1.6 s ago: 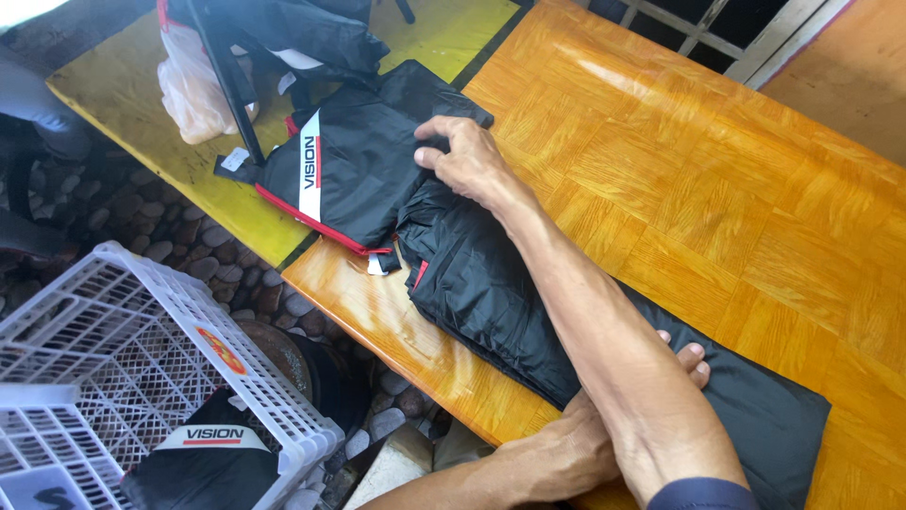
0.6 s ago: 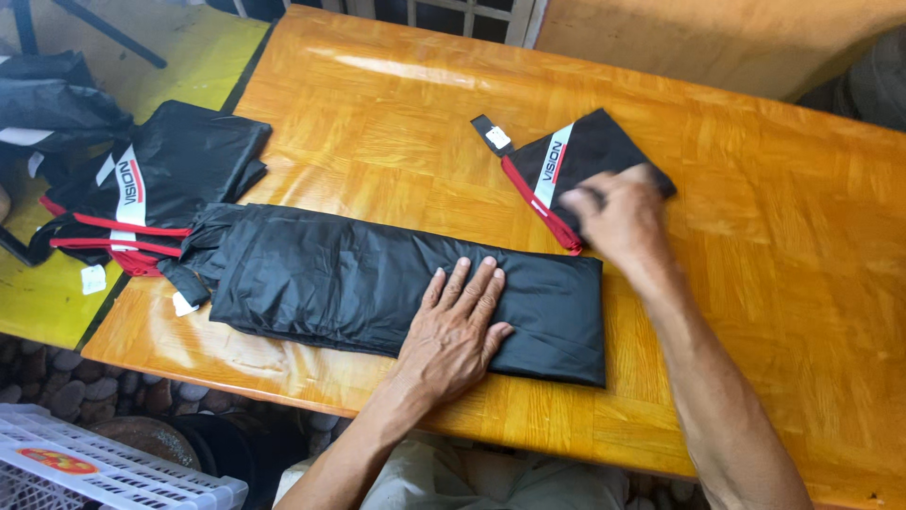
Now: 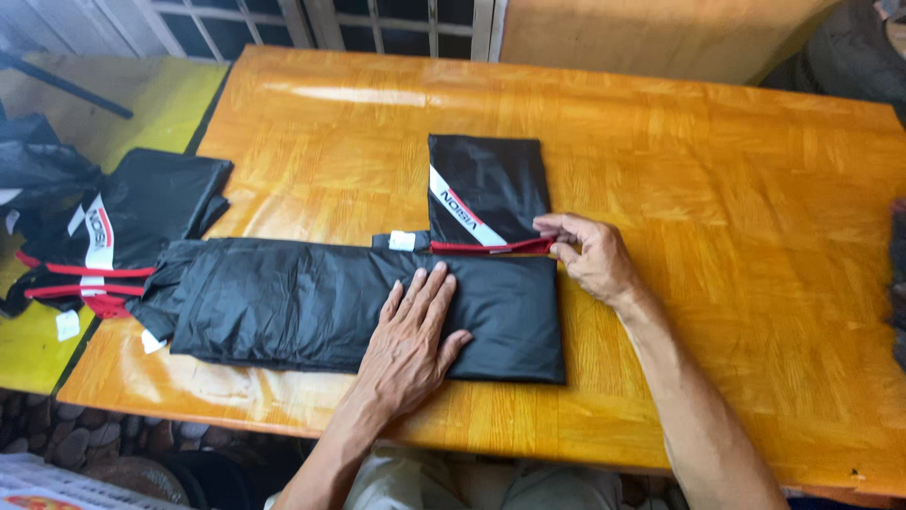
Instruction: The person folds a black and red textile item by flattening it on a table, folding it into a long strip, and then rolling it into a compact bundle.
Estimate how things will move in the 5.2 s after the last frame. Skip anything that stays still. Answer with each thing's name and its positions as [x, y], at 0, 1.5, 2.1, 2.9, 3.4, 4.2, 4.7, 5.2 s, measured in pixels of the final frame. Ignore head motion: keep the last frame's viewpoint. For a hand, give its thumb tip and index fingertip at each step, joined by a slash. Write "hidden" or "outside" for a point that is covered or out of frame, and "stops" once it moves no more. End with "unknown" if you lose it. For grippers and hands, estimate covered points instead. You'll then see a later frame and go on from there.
black folded rain garment: [357, 309] [357, 309] [357, 309] [378, 315] [423, 318] [430, 315] stops
black VISION pouch with red zipper: [488, 193] [499, 199] [497, 199] [501, 198] [501, 198] [575, 210] stops
left hand: [469, 336]/[454, 279] [472, 338]/[458, 280] [472, 338]/[459, 279] [504, 346]/[490, 288] [534, 334]/[526, 289] [516, 233]/[517, 194] [511, 233]/[515, 201] [510, 231]/[511, 209]
right hand: [549, 250]/[533, 222] [559, 254]/[544, 230] [559, 252]/[544, 228] [510, 320]/[528, 271] [530, 328]/[570, 278] stops

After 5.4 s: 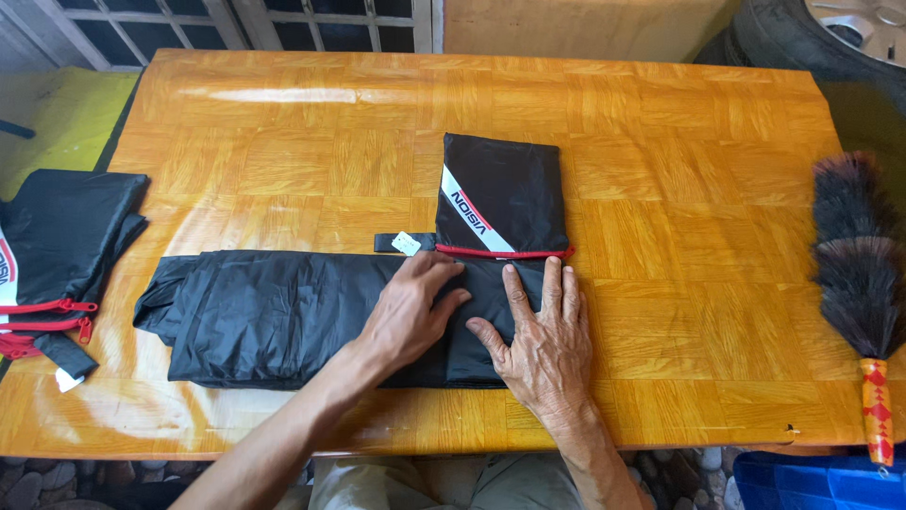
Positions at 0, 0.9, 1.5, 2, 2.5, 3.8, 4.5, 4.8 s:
left hand: [466, 291]/[465, 267] [470, 324]/[473, 290] [477, 350]/[469, 289] [477, 349]/[469, 288] [479, 352]/[470, 290] [484, 358]/[476, 289] [452, 284]/[442, 226] [483, 315]/[472, 243]
right hand: [468, 321]/[509, 267] [475, 325]/[522, 266] [490, 342]/[542, 280] [477, 331]/[536, 270] [569, 261]/[547, 250] [493, 321]/[526, 275] stops

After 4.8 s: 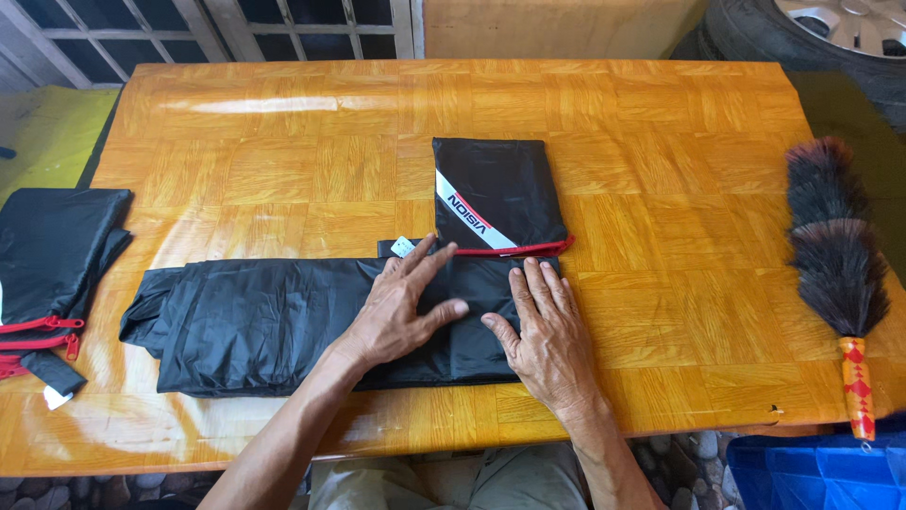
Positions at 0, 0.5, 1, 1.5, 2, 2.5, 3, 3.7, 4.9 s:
left hand: [470, 311]/[457, 241] [480, 293]/[453, 235] [469, 328]/[466, 275] [465, 332]/[464, 274] [470, 333]/[475, 279] [465, 337]/[476, 280] [469, 339]/[472, 277] [468, 337]/[482, 279] [473, 347]/[476, 271]
right hand: [480, 317]/[511, 272] [482, 319]/[511, 272] [483, 318]/[511, 272] [485, 317]/[514, 270] [458, 331]/[484, 274] [459, 338]/[489, 271] [475, 322]/[493, 272] [474, 319]/[500, 267] [477, 321]/[511, 264]

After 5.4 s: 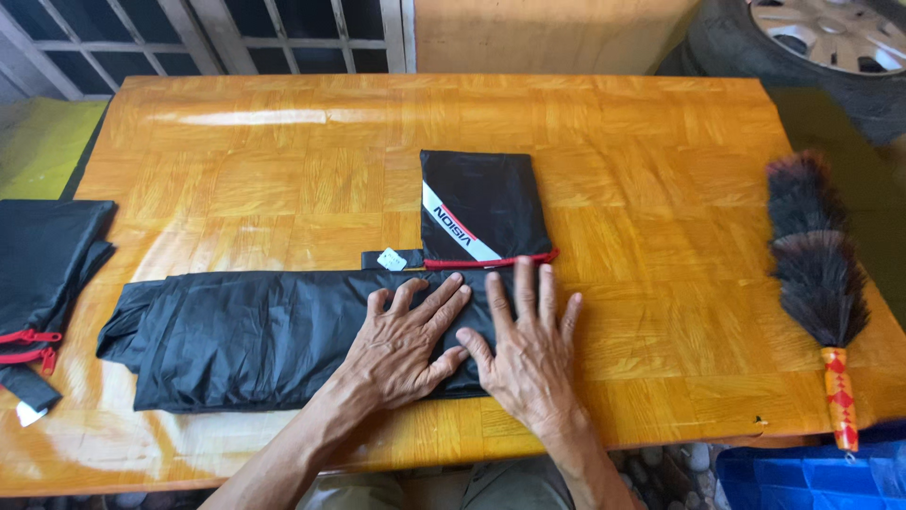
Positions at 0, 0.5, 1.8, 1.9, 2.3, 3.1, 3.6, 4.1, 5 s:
black folded rain garment: [333, 339] [333, 339] [342, 335] [340, 337] [336, 338] [336, 338] [347, 332] [333, 327] [417, 321]
left hand: [466, 351]/[467, 289] [462, 352]/[468, 285] [468, 350]/[453, 293] [465, 350]/[450, 300] [458, 341]/[454, 297] [420, 330]/[414, 287] [221, 419]/[150, 423] [298, 320]/[217, 335] [311, 388]/[326, 308]
right hand: [461, 334]/[491, 273] [464, 332]/[475, 283] [540, 349]/[543, 312] [508, 358]/[524, 318] [575, 321]/[631, 285] [437, 353]/[449, 286] stops

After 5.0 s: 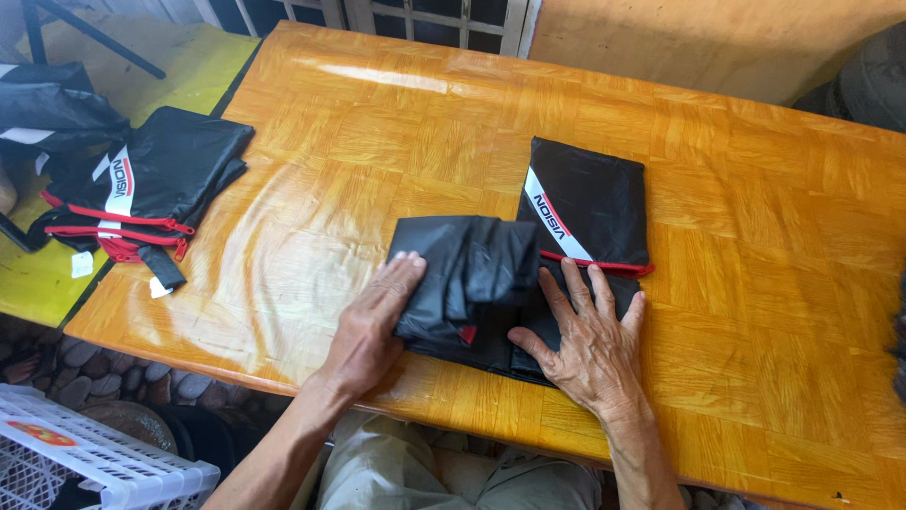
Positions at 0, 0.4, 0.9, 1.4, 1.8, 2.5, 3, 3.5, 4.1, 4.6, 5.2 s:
black folded rain garment: [495, 297] [474, 292] [506, 299] [502, 299] [510, 302] [509, 300] [512, 298] [514, 306] [517, 310] [514, 308] [510, 305]
left hand: [388, 331]/[424, 261] [383, 313]/[393, 249] [388, 338]/[421, 260] [424, 315]/[460, 275] [398, 322]/[455, 265] [404, 330]/[444, 271] [422, 322]/[473, 280] [428, 326]/[479, 290] [452, 374]/[486, 299] [511, 326]/[526, 289] [515, 338]/[549, 302]
right hand: [510, 332]/[540, 273] [510, 331]/[539, 274] [510, 334]/[542, 282] [511, 335]/[544, 285] [505, 396]/[541, 287] [512, 386]/[542, 284] [526, 374]/[546, 282] [588, 322]/[575, 270] [617, 318]/[596, 270] [614, 317]/[595, 265] [543, 366]/[554, 271]

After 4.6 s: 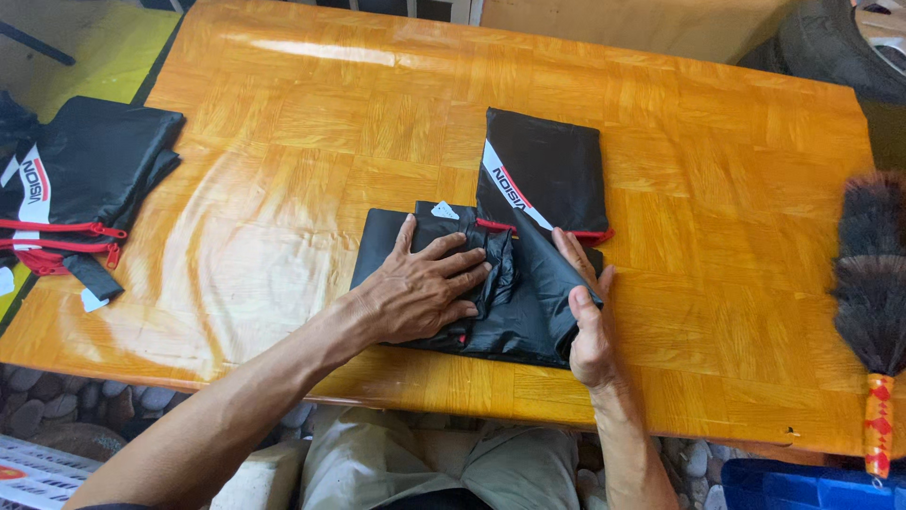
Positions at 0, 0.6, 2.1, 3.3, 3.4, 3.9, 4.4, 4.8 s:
black folded rain garment: [478, 288] [473, 285] [478, 288] [477, 282] [477, 285] [475, 282] [434, 285] [417, 291]
left hand: [476, 306]/[488, 267] [481, 318]/[513, 278] [503, 319]/[500, 256] [476, 304]/[491, 262] [477, 305]/[494, 261] [465, 297]/[465, 273] [431, 282]/[379, 233] [355, 226]/[392, 240]
right hand: [574, 288]/[554, 238] [507, 344]/[514, 247] [532, 287]/[545, 246] [479, 332]/[530, 288] [470, 318]/[514, 293] [479, 320]/[507, 365] [474, 345]/[482, 269] [477, 365]/[422, 282]

